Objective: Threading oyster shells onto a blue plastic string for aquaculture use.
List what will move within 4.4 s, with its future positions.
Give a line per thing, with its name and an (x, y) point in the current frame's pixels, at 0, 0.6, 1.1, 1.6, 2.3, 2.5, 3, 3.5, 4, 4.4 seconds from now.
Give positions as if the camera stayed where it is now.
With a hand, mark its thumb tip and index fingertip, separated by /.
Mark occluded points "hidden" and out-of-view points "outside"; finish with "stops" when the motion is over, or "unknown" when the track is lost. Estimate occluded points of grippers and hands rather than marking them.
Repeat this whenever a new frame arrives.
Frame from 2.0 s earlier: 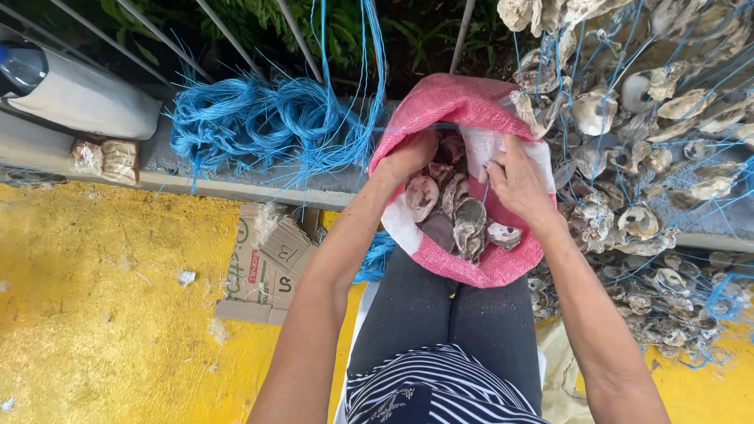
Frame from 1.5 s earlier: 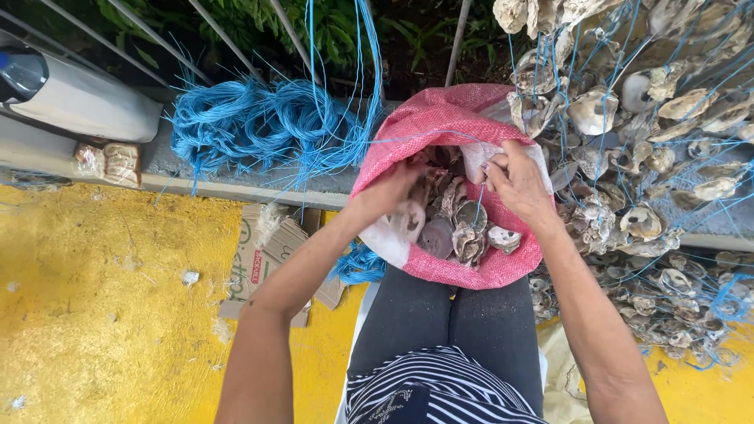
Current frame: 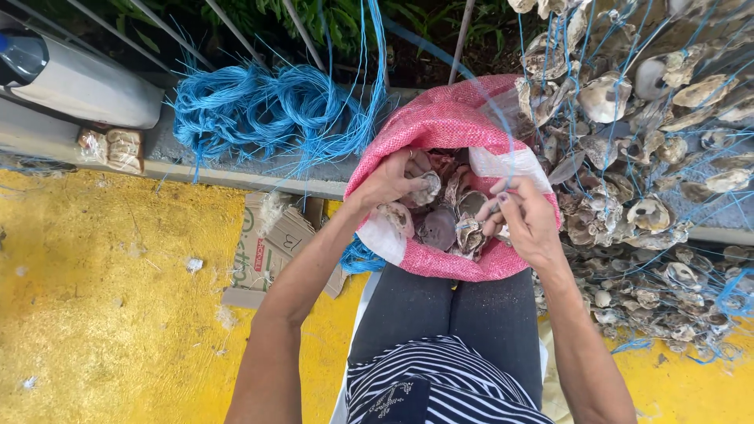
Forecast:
single blue plastic string: (489, 104) (550, 134) (545, 141) (541, 141) (541, 147) (541, 144) (574, 161) (562, 153) (550, 148) (545, 151)
small round grey oyster shell: (425, 187) (444, 196) (417, 170) hidden hidden hidden hidden hidden hidden hidden
left hand: (428, 186)/(426, 168) (440, 201)/(440, 173) (411, 173)/(416, 162) (419, 166)/(426, 144) (417, 200)/(424, 199) (405, 198)/(415, 199) (416, 201)/(416, 179) (422, 155)/(421, 144) (436, 153)/(430, 144) (435, 173)/(462, 159)
right hand: (501, 199)/(492, 194) (534, 219)/(528, 213) (527, 234)/(519, 228) (519, 240)/(512, 233) (523, 241)/(514, 233) (521, 242)/(513, 234) (536, 267)/(529, 261) (528, 260)/(525, 251) (519, 268)/(504, 265) (517, 262)/(504, 255)

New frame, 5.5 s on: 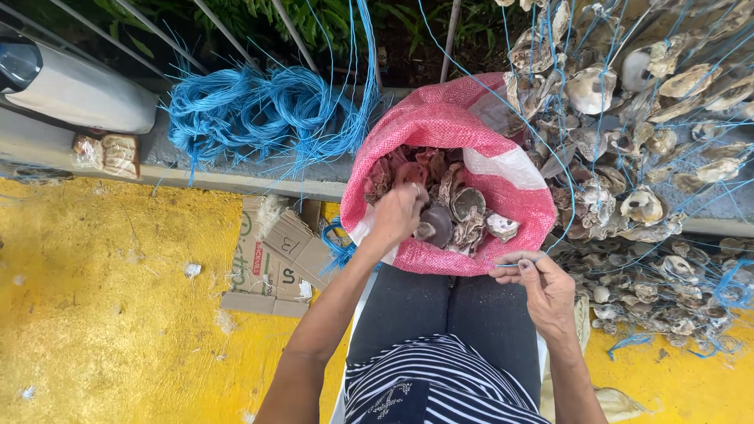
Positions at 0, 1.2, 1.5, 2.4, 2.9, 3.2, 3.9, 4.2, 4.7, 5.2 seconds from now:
pink and white woven sack: (448, 177) (448, 177) (444, 179) (446, 180) (450, 180) (464, 174) (462, 169) (453, 168) stops
single blue plastic string: (556, 158) (538, 153) (539, 151) (509, 82) (516, 55) (520, 54) (510, 45) (502, 39) (510, 44) (513, 47)
small cream oyster shell: (421, 198) (425, 232) stops
left hand: (417, 203)/(422, 200) (402, 149)/(406, 131) (396, 135)/(399, 128) (411, 147)/(412, 126) (401, 157)/(402, 146) (432, 121)/(434, 114) (428, 120)/(424, 110) (431, 133)/(427, 117) (444, 145)/(441, 119) (445, 165)/(445, 139)
right hand: (525, 260)/(509, 258) (514, 266)/(501, 261) (518, 266)/(504, 261) (487, 181)/(476, 175) (500, 157)/(495, 153) (508, 152)/(500, 145) (500, 154)/(491, 147) (485, 155)/(477, 148) (497, 148)/(489, 141) (510, 146)/(501, 137)

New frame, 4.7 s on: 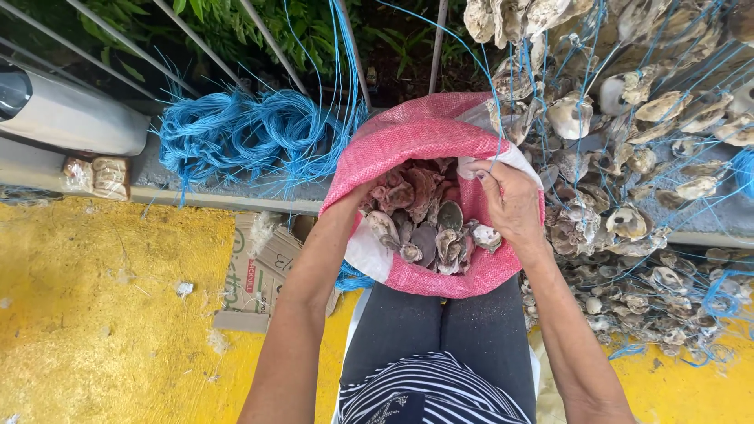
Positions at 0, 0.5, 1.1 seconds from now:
left hand: (430, 166)/(426, 141) (432, 184)/(432, 158) (425, 182)/(426, 163)

